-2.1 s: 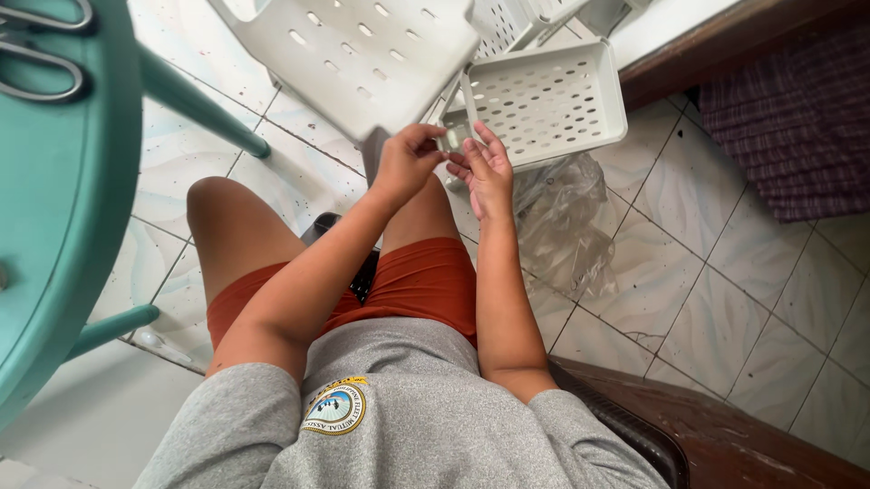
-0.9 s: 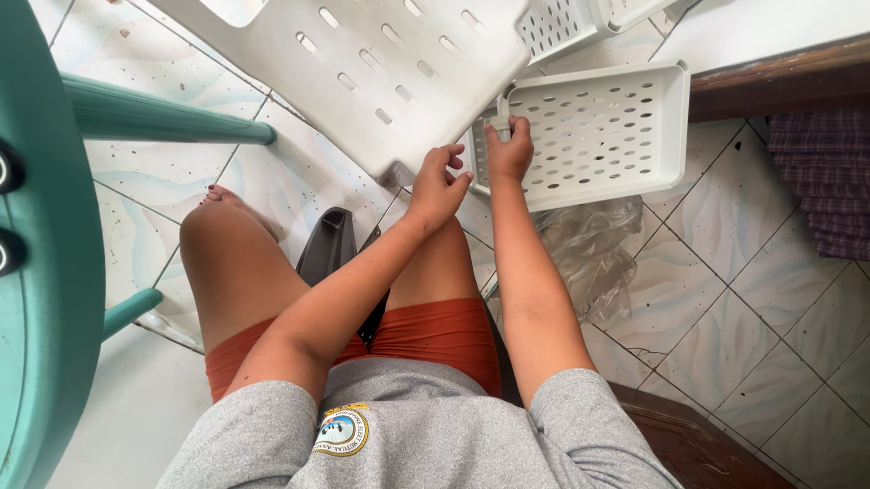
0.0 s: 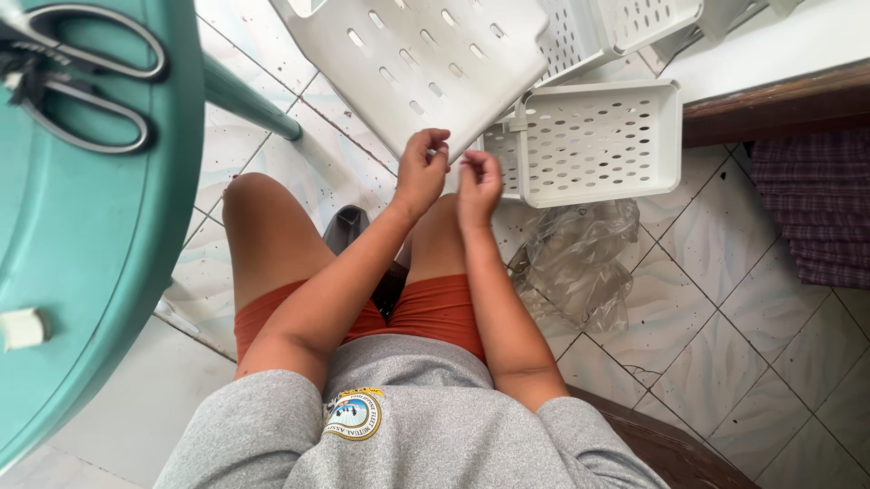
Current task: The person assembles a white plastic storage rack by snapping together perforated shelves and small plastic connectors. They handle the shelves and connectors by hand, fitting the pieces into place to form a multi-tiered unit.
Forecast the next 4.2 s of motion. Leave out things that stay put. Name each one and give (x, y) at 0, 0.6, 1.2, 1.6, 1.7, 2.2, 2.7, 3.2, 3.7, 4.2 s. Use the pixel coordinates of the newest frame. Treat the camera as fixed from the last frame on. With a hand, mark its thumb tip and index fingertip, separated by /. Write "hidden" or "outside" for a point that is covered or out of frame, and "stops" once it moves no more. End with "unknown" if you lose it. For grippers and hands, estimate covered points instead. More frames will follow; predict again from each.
small white plastic hook clip: hidden outside outside (193, 214) (222, 220) (248, 205) (217, 215) (137, 235) (114, 246) (91, 258)
small white plastic connector: hidden outside outside outside outside outside outside outside outside (59, 203)
left hand: (443, 149)/(446, 136) (292, 224)/(284, 206) outside (125, 340)/(85, 336) (145, 332)/(101, 326) outside outside outside outside outside
right hand: (466, 164)/(467, 156) (331, 203)/(322, 214) outside (170, 248)/(143, 194) (208, 248)/(186, 187) (224, 246)/(214, 199) (193, 245)/(162, 220) (117, 269)/(22, 274) outside outside

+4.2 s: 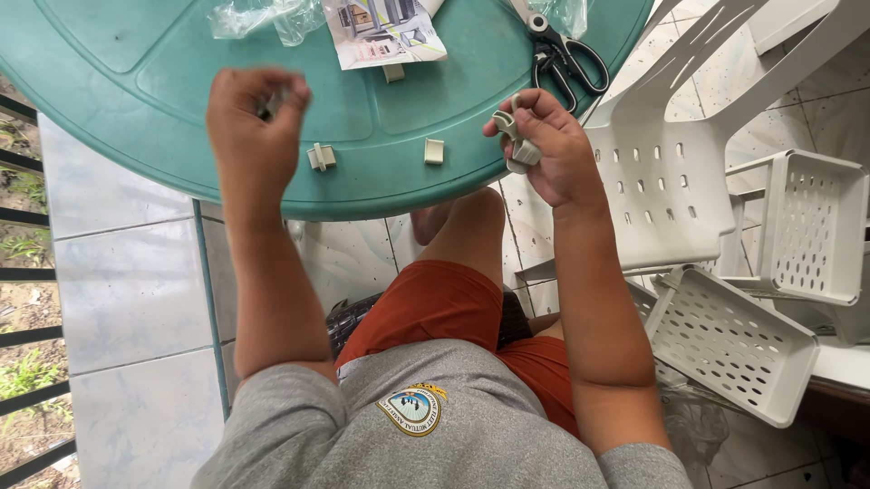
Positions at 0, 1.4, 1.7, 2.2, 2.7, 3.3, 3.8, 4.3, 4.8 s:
white perforated tiered rack: (731, 345) (731, 345) (731, 345) (731, 345) (713, 301) (726, 287) (727, 283) (728, 288) (728, 291)
small white plastic hook clip: (525, 155) hidden hidden (766, 415) hidden hidden hidden (733, 399) hidden
small white plastic hook clip: hidden (707, 330) (730, 343) hidden hidden hidden hidden hidden hidden
small white plastic hook clip: (276, 101) (708, 328) (726, 344) hidden hidden hidden hidden hidden hidden
small white plastic connector: (506, 124) (770, 355) (766, 356) (777, 394) (777, 398) (728, 375) (729, 374) (741, 378) (741, 372)
left hand: (309, 95)/(297, 84) (763, 321)/(752, 335) (769, 346)/(763, 343) (720, 379)/(726, 371) (646, 339)/(647, 334) (657, 318)/(658, 322) (657, 318)/(661, 323) stops
right hand: (520, 107)/(509, 105) (786, 358)/(815, 343) (780, 363)/(805, 356) (791, 398)/(810, 391) (798, 410)/(816, 404) (742, 383)/(756, 381) (742, 374)/(752, 371) (752, 387)/(762, 382) (753, 377)/(761, 376)

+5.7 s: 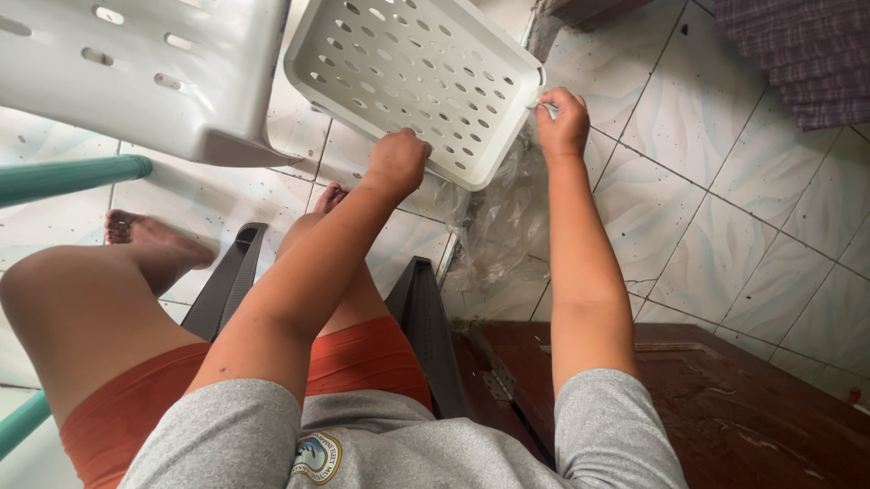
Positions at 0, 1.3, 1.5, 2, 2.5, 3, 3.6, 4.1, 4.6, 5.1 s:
white perforated tiered rack: (415, 82) (412, 88) (412, 90) (409, 92) (413, 94) (415, 97) (414, 90) (399, 94) (399, 94) (409, 94)
small white plastic hook clip: hidden hidden hidden hidden hidden hidden (523, 160) (445, 210) (452, 219) (485, 207)
small white plastic connector: (534, 102) (526, 100) (534, 110) (549, 94) (549, 83) (547, 86) hidden hidden hidden hidden
left hand: (412, 165)/(425, 158) (412, 164)/(424, 159) (411, 165)/(425, 160) (412, 168)/(422, 163) (414, 171)/(425, 167) (413, 173)/(425, 168) (431, 171)/(434, 170) (442, 177)/(436, 181) (422, 180)/(423, 193) (426, 162)/(421, 165)
right hand: (539, 106)/(544, 100) (531, 107)/(533, 97) (537, 114)/(541, 105) (553, 94)/(558, 85) (552, 86)/(552, 73) (539, 95)/(546, 80) (526, 130)/(533, 123) (438, 187)/(447, 169) (430, 206)/(435, 183) (483, 186)/(506, 172)

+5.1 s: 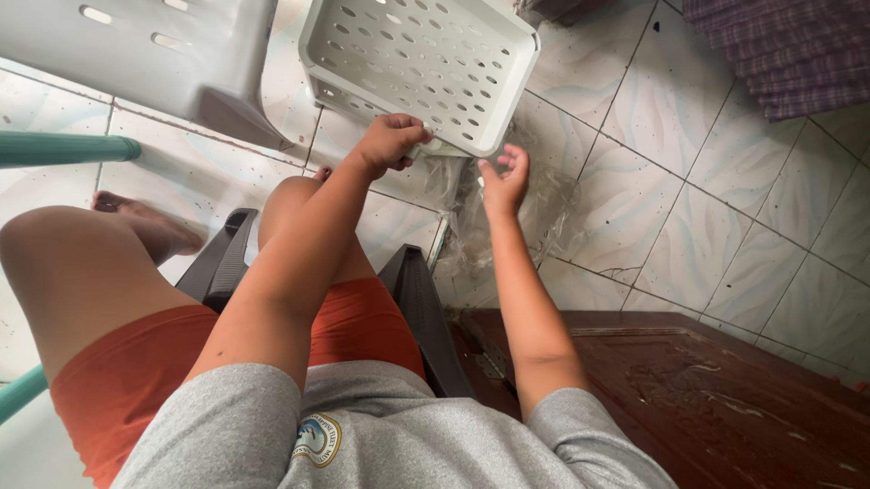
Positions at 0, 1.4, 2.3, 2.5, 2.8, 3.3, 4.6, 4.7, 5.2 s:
white perforated tiered rack: (420, 60) (422, 64) (423, 71) (419, 71) (424, 65) (434, 114) (433, 70) stops
small white plastic hook clip: (481, 182) (486, 178) (480, 174) (478, 173) hidden hidden hidden (451, 177) (513, 171)
left hand: (428, 133)/(423, 136) (435, 130)/(427, 134) (433, 131)/(426, 137) (430, 128)/(424, 134) (423, 124)/(419, 131) (424, 132)/(421, 136) (426, 130)/(425, 136) (429, 139)/(430, 146) (454, 147)/(449, 159)
right hand: (480, 162)/(503, 148) (483, 159)/(499, 152) (489, 149)/(498, 156) (485, 156)/(493, 158) (516, 91)/(534, 62) (501, 111)/(509, 93) (435, 148)/(437, 143) (443, 158)/(447, 137) (509, 149)/(524, 133)

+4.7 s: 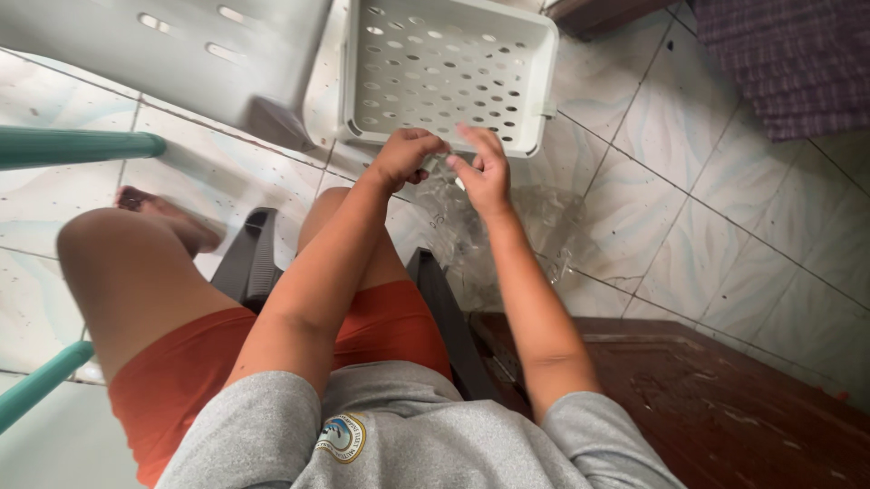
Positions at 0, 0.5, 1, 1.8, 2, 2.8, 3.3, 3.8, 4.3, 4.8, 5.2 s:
white perforated tiered rack: (449, 75) (449, 75) (451, 73) (449, 111) stops
small white plastic hook clip: (461, 182) (522, 179) (529, 178) (527, 169) (527, 165) (439, 181) (412, 189) (408, 180) hidden hidden hidden
left hand: (441, 144)/(442, 151) (465, 153)/(460, 164) (462, 150)/(458, 162) (434, 124)/(452, 147) (418, 116)/(447, 138) (390, 149)/(389, 146) (388, 153)/(382, 162) (382, 134)/(372, 138) (390, 124)/(378, 131) (376, 130)/(366, 116) (382, 137)/(380, 127)
right hand: (454, 163)/(459, 143) (519, 157)/(535, 142) (524, 153)/(540, 138) (528, 144)/(532, 146) (525, 140)/(531, 144) (423, 150)/(417, 142) (400, 157)/(403, 157) (404, 145)/(399, 146) (392, 145)/(393, 132) (396, 144)/(395, 122) (392, 137)/(396, 131)

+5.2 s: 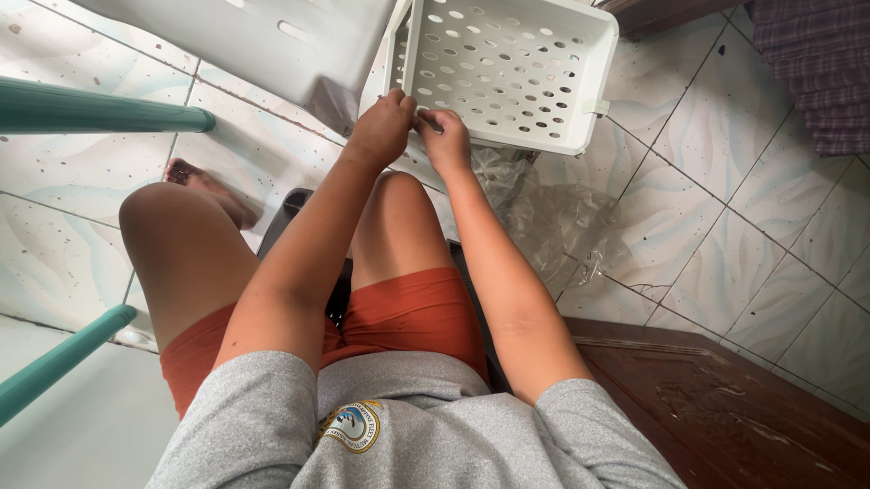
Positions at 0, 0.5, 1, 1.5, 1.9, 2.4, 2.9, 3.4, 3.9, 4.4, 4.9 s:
white perforated tiered rack: (510, 68) (510, 68) (510, 68) (510, 68) (510, 68) (510, 68) (510, 68) (510, 68) (521, 88) stops
small white plastic hook clip: hidden hidden (466, 145) (464, 129) (434, 151) (442, 141) (442, 130) (470, 132) (599, 21) outside (602, 12)
small white plastic hook clip: hidden hidden (378, 125) (380, 148) hidden hidden hidden hidden hidden hidden hidden
small white plastic hook clip: hidden hidden hidden (384, 169) (395, 165) (408, 161) hidden hidden hidden hidden hidden
left hand: (407, 120)/(406, 110) (406, 104)/(393, 108) (361, 85)/(392, 102) (324, 100)/(403, 121) (415, 135)/(413, 142) (419, 124)/(426, 135) (420, 128)/(430, 113) (457, 121)/(462, 113) (475, 30)/outside (473, 51)/(481, 26) (471, 58)/(478, 35)
right hand: (417, 120)/(422, 115) (409, 116)/(421, 119) (490, 107)/(458, 111) (477, 126)/(471, 112) (448, 155)/(438, 129) (441, 165)/(450, 115) (453, 154)/(459, 112) (477, 140)/(479, 129) (622, 18)/(613, 19) outside/(619, 0) outside

